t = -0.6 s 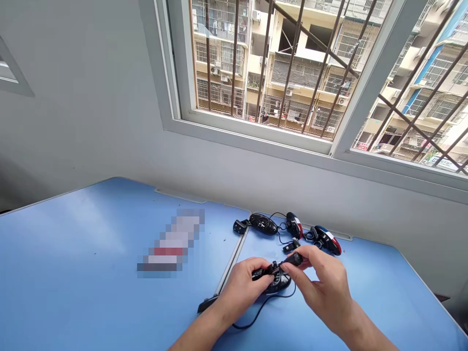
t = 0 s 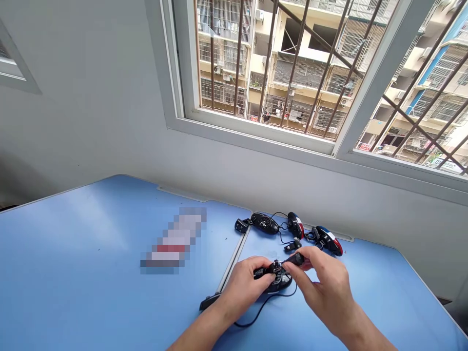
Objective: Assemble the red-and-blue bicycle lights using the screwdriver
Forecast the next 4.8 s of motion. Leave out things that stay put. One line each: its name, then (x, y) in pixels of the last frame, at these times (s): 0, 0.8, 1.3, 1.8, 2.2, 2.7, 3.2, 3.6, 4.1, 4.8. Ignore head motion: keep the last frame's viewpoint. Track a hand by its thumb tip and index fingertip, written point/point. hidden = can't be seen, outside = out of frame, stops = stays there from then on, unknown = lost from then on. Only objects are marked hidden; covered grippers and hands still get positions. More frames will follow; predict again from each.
black-handled screwdriver: (292, 260) (293, 258) (291, 259) (292, 256) (290, 254) (290, 254) (289, 254) (286, 252) (288, 259) (290, 259)
right hand: (291, 262)/(293, 263) (294, 260)/(293, 252) (293, 260)/(290, 255) (302, 259)/(293, 243) (291, 257)/(289, 247) (299, 259)/(290, 246) (291, 257)/(288, 246) (284, 255)/(284, 241) (295, 262)/(283, 248) (286, 262)/(288, 260)

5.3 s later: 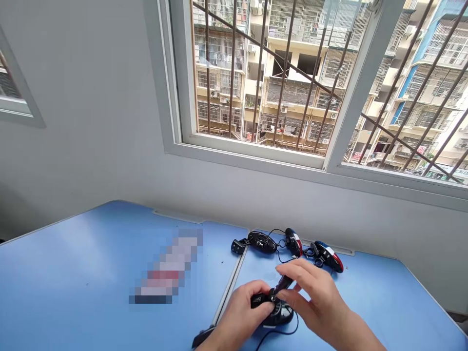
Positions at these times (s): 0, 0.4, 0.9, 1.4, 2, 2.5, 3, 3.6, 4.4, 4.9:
right hand: (286, 288)/(276, 275) (288, 288)/(287, 283) (289, 283)/(277, 263) (288, 286)/(287, 281) (298, 287)/(285, 273) (288, 285)/(290, 286) (287, 289)/(275, 275) (290, 291)/(283, 287) (285, 287)/(277, 270) (291, 283)/(284, 275)

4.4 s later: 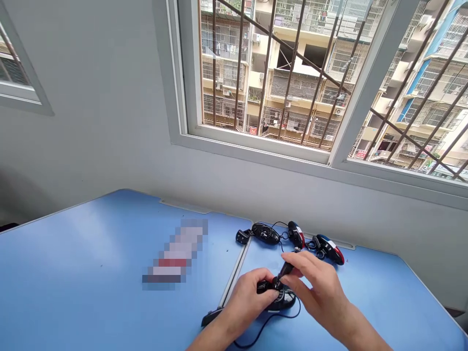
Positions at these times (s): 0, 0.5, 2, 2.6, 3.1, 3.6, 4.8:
black-handled screwdriver: (284, 271) (290, 269) (291, 272) (291, 272) (291, 279) (293, 277) (287, 271)
right hand: (289, 275)/(282, 258) (295, 272)/(288, 263) (289, 276)/(290, 280) (291, 277)/(284, 266) (293, 285)/(286, 276) (299, 281)/(288, 274) (295, 274)/(281, 255)

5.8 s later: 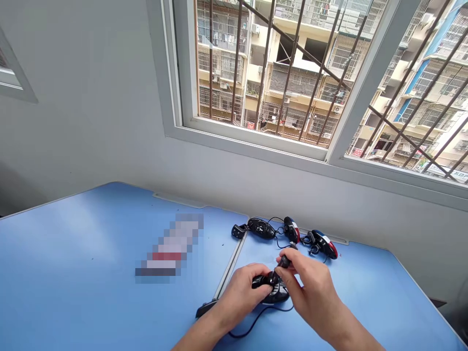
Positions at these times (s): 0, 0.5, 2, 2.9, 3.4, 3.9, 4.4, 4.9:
black-handled screwdriver: (282, 263) (284, 268) (285, 268) (286, 269) (293, 269) (294, 269) (300, 270) (308, 269)
left hand: (266, 289)/(275, 288) (269, 286)/(274, 289) (268, 288)/(275, 288) (268, 288)/(273, 290) (269, 288)/(271, 292) (268, 288)/(272, 291) (270, 300)/(272, 287) (267, 300)/(275, 286)
right hand: (283, 268)/(279, 266) (288, 272)/(276, 255) (286, 270)/(279, 267) (287, 273)/(282, 266) (294, 274)/(290, 264) (295, 273)/(292, 261) (301, 271)/(298, 260) (311, 270)/(307, 257)

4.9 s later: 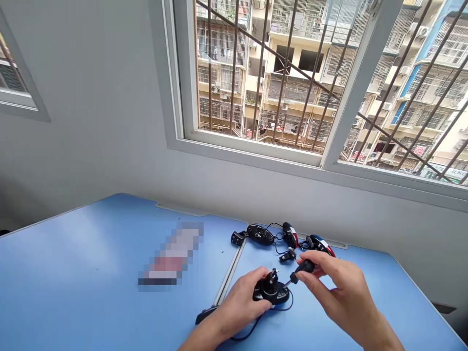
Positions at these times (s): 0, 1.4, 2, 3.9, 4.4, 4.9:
black-handled screwdriver: (301, 271) (326, 319) (333, 315) stops
red-and-blue bicycle light with wired switch: (271, 291) (257, 276) (274, 292) (277, 305) (358, 262) (390, 259)
left hand: (266, 305)/(273, 291) (257, 283)/(259, 267) (270, 307)/(278, 290) unknown
right hand: (303, 272)/(300, 260) (323, 321)/(316, 308) (296, 323)/(295, 275) (285, 329)/(284, 297) (360, 278)/(361, 261) (390, 268)/(392, 260)

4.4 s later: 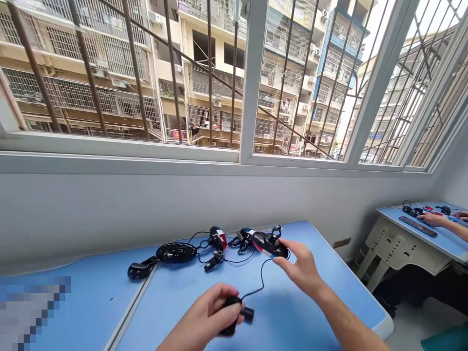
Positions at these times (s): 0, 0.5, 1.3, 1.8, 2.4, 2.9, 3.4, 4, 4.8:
red-and-blue bicycle light with wired switch: (270, 244) (303, 228) (300, 235) (299, 235) (303, 234) (302, 234) (301, 236) stops
left hand: (249, 287)/(246, 288) (286, 247)/(285, 238) (297, 234)/(294, 229) (290, 246)/(287, 226) (291, 250)/(285, 226) (293, 252)/(289, 228) (290, 262)/(293, 233) (212, 319)/(231, 307) (199, 319)/(213, 312)
right hand: (276, 256)/(277, 241) (304, 235)/(306, 228) (303, 240)/(304, 235) (301, 240)/(304, 233) (305, 240)/(308, 230) (304, 239)/(305, 230) (303, 241)/(306, 228) (315, 235)/(321, 223) (255, 244)/(252, 233)

